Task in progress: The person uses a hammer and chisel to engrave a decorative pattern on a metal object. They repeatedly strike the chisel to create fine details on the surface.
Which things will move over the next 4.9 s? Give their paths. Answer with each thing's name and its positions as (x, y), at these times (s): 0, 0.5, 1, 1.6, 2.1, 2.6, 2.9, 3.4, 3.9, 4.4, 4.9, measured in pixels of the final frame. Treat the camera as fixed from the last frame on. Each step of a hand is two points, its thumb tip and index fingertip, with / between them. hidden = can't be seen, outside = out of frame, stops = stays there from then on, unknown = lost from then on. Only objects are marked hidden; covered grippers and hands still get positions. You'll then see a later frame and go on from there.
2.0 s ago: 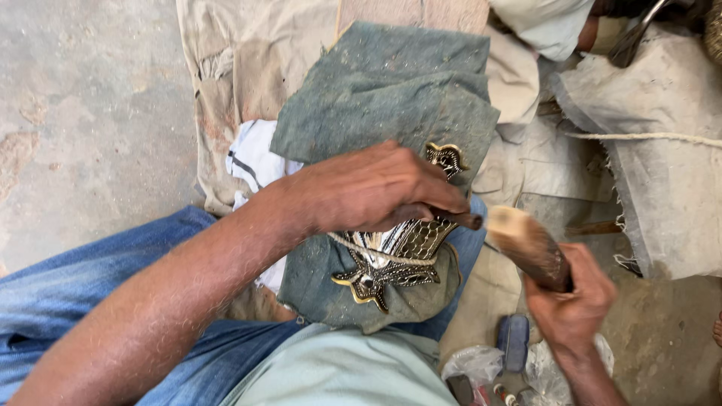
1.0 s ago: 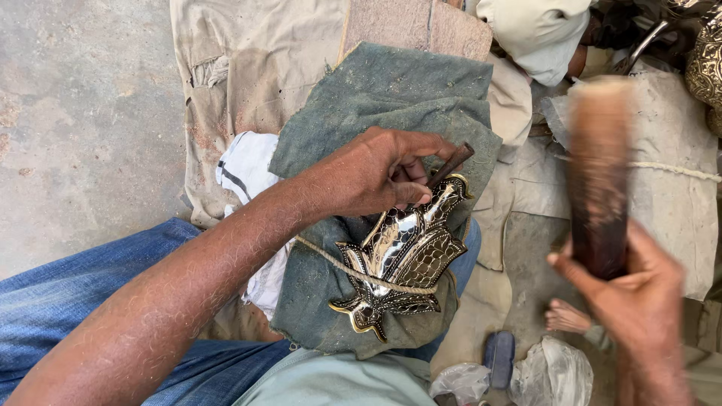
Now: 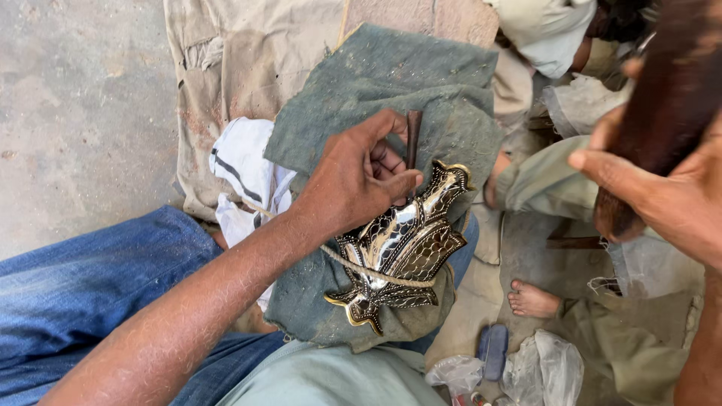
wooden mallet stick: (663, 113) (510, 86) (603, 127) (560, 264) (661, 276) (573, 241) (648, 268) (458, 88) (440, 27) (422, 60) (443, 118)
metal chisel: (412, 144) (421, 153) (456, 184) (459, 198) (457, 205) (399, 177) (370, 170) (357, 169) (359, 163) (369, 164) (382, 170)
left hand: (419, 180)/(412, 145) (419, 186)/(420, 148) (437, 208)/(472, 167) (428, 219)/(478, 185) (428, 221)/(468, 198) (402, 211)/(400, 172) (391, 197)/(374, 183) (380, 189)/(360, 183) (386, 188)/(363, 171) (392, 194)/(372, 170) (399, 201)/(379, 175)
right hand: (583, 151)/(626, 77) (573, 158)/(554, 93) (553, 231)/(581, 191) (519, 314)/(538, 296) (558, 291)/(580, 279) (527, 274)/(536, 246) (633, 304)/(657, 224) (536, 129)/(503, 68) (539, 108)/(462, 66) (522, 110)/(469, 75) (551, 131)/(486, 89)

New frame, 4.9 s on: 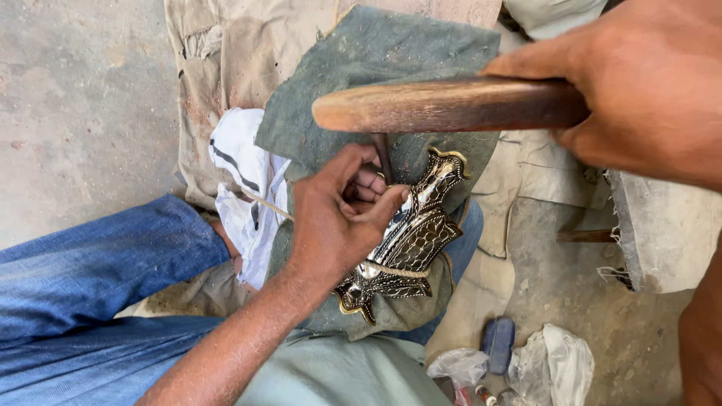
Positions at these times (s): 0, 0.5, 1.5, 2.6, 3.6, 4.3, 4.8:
wooden mallet stick: (451, 106) (483, 131) (585, 255) (613, 321) (512, 268) (593, 321) (551, 250)
metal chisel: (384, 160) (403, 167) (451, 195) (438, 223) (423, 215) (401, 153) (360, 170)
left hand: (401, 193)/(380, 165) (412, 204)/(400, 161) (418, 215)/(470, 185) (416, 225)/(447, 222) (398, 223)/(437, 212) (388, 184)/(400, 160) (366, 205)/(363, 172)
right hand: (567, 124)/(499, 76) (548, 160)/(521, 101) (517, 306)/(542, 269) (514, 312)/(540, 307) (504, 300)/(524, 286) (532, 296)/(553, 295) (513, 290)/(527, 245)

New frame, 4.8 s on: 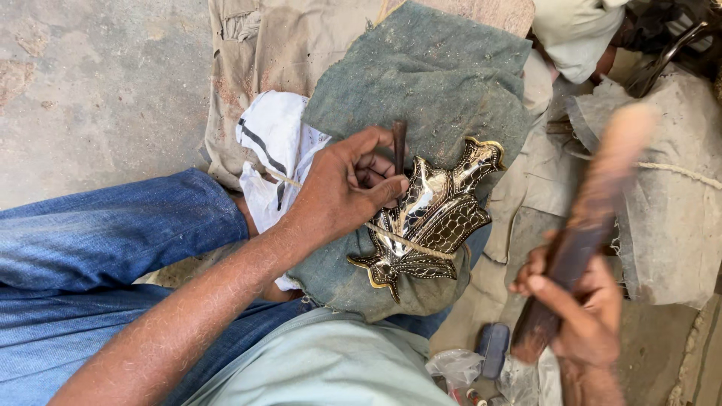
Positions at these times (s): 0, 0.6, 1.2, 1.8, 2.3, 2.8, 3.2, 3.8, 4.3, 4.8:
wooden mallet stick: (584, 231) (468, 80) (527, 117) (487, 308) outside outside (549, 348) (449, 300) (479, 278) (471, 275)
metal chisel: (399, 150) (392, 149) (360, 166) (320, 171) (390, 201) (402, 179) (414, 160) (435, 124) (488, 171) (447, 238)
engraved brass vase: (426, 220) (426, 220) (426, 220) (426, 220) (434, 194) (375, 188) (407, 212) (384, 168) stops
left hand: (403, 184)/(402, 152) (401, 185)/(399, 153) (378, 188)/(363, 156) (338, 191)/(328, 164) (428, 212)/(396, 167) (402, 191)/(374, 151) (409, 161)/(396, 142) (430, 145)/(432, 128) (484, 203)/(498, 171) (449, 269)/(459, 248)
right hand: (537, 279)/(551, 238) (541, 119)/(508, 63) (555, 181)/(558, 117) (428, 278)/(441, 251) (449, 221)/(460, 179) (433, 292)/(428, 261) (450, 269)/(486, 235) (391, 290)/(418, 237) (451, 294)/(460, 247) (417, 285)/(421, 262)

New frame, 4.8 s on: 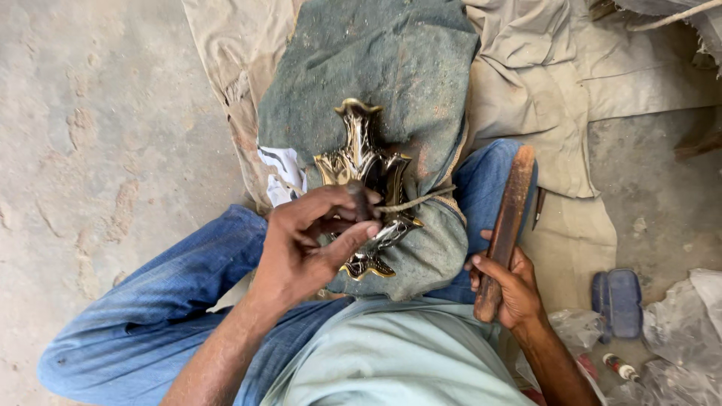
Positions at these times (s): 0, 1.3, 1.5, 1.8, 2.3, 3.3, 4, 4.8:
wooden mallet stick: (505, 231) (531, 255) (576, 261) (559, 254) (638, 254) (628, 255) (536, 260) (513, 265)
metal chisel: (361, 205) (460, 222) (462, 223) (461, 225) (449, 221) (444, 229) (437, 232) (425, 241)
left hand: (377, 233)/(380, 211) (425, 229)/(471, 211) (412, 229)/(471, 211) (403, 236)/(466, 216) (423, 235)/(453, 213) (420, 243)/(442, 216) (400, 253)/(433, 221) (396, 256)/(431, 232)
right hand: (477, 260)/(483, 235) (533, 287)/(556, 269) (538, 275)/(564, 267) (540, 274)/(569, 261) (546, 257)/(567, 254) (546, 250)/(563, 249) (548, 260)/(562, 250) (548, 265)/(564, 256)

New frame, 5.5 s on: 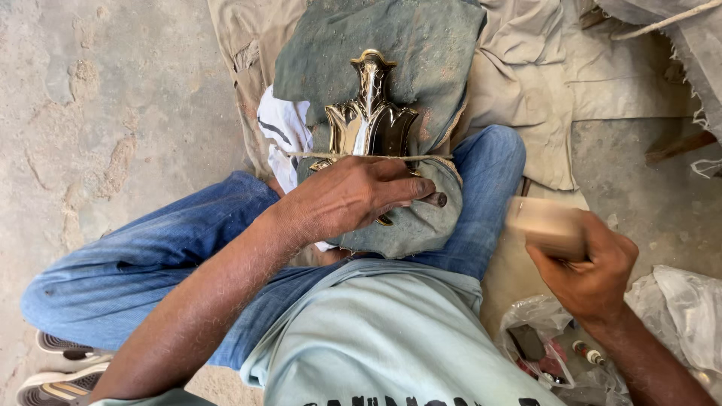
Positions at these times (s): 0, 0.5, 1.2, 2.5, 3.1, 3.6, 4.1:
wooden mallet stick: (549, 229) (516, 228) (521, 237) (586, 220) (570, 202) (633, 202) (613, 237)
metal chisel: (429, 198) (435, 200) (430, 212) (428, 139) (472, 144) (472, 147) (466, 107)
left hand: (391, 205)/(433, 182) (391, 198)/(434, 187) (386, 203)/(431, 198) (422, 161)/(437, 132) (452, 166)/(484, 137) (458, 160)/(506, 137) (454, 118)/(494, 101)
right hand: (534, 240)/(559, 213) (537, 225)/(550, 220) (526, 237)/(544, 225) (501, 245)/(515, 230) (524, 235)/(544, 213) (556, 213)/(583, 188) (546, 237)/(583, 224)

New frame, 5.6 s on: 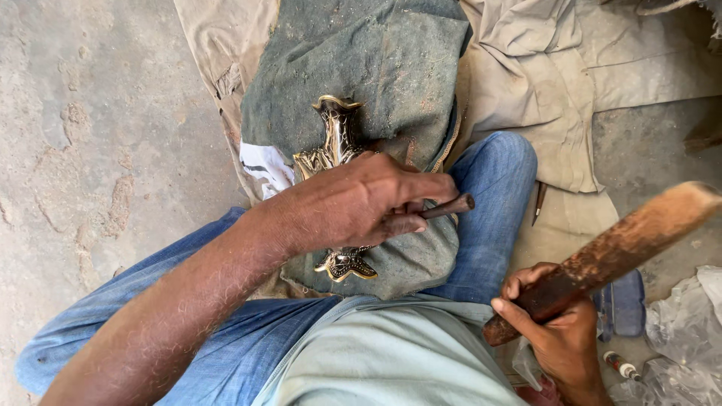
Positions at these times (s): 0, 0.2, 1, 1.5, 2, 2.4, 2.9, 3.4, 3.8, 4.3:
wooden mallet stick: (604, 259) (618, 283) (532, 257) (631, 245) (584, 236) (611, 230) (644, 269) (616, 337) (580, 238) (606, 245)
metal chisel: (446, 209) (448, 217) (451, 232) (439, 231) (441, 229) (440, 230) (429, 228) (426, 214) (428, 208) (424, 226)
left hand: (427, 233)/(453, 208) (435, 237)/(469, 211) (425, 247)/(476, 229) (419, 249)/(466, 221) (416, 250)/(459, 218) (411, 250)/(448, 222) (409, 244)/(452, 219) (405, 231)/(452, 206) (410, 233)/(443, 191) (402, 245)/(445, 217)
right hand: (501, 307)/(523, 280) (513, 289)/(541, 274) (525, 276)/(539, 263) (537, 267)/(556, 264) (539, 270)/(547, 261) (545, 269)/(557, 252) (557, 262)/(578, 250) (493, 288)/(516, 274) (519, 292)/(538, 275) (541, 284)/(560, 284)

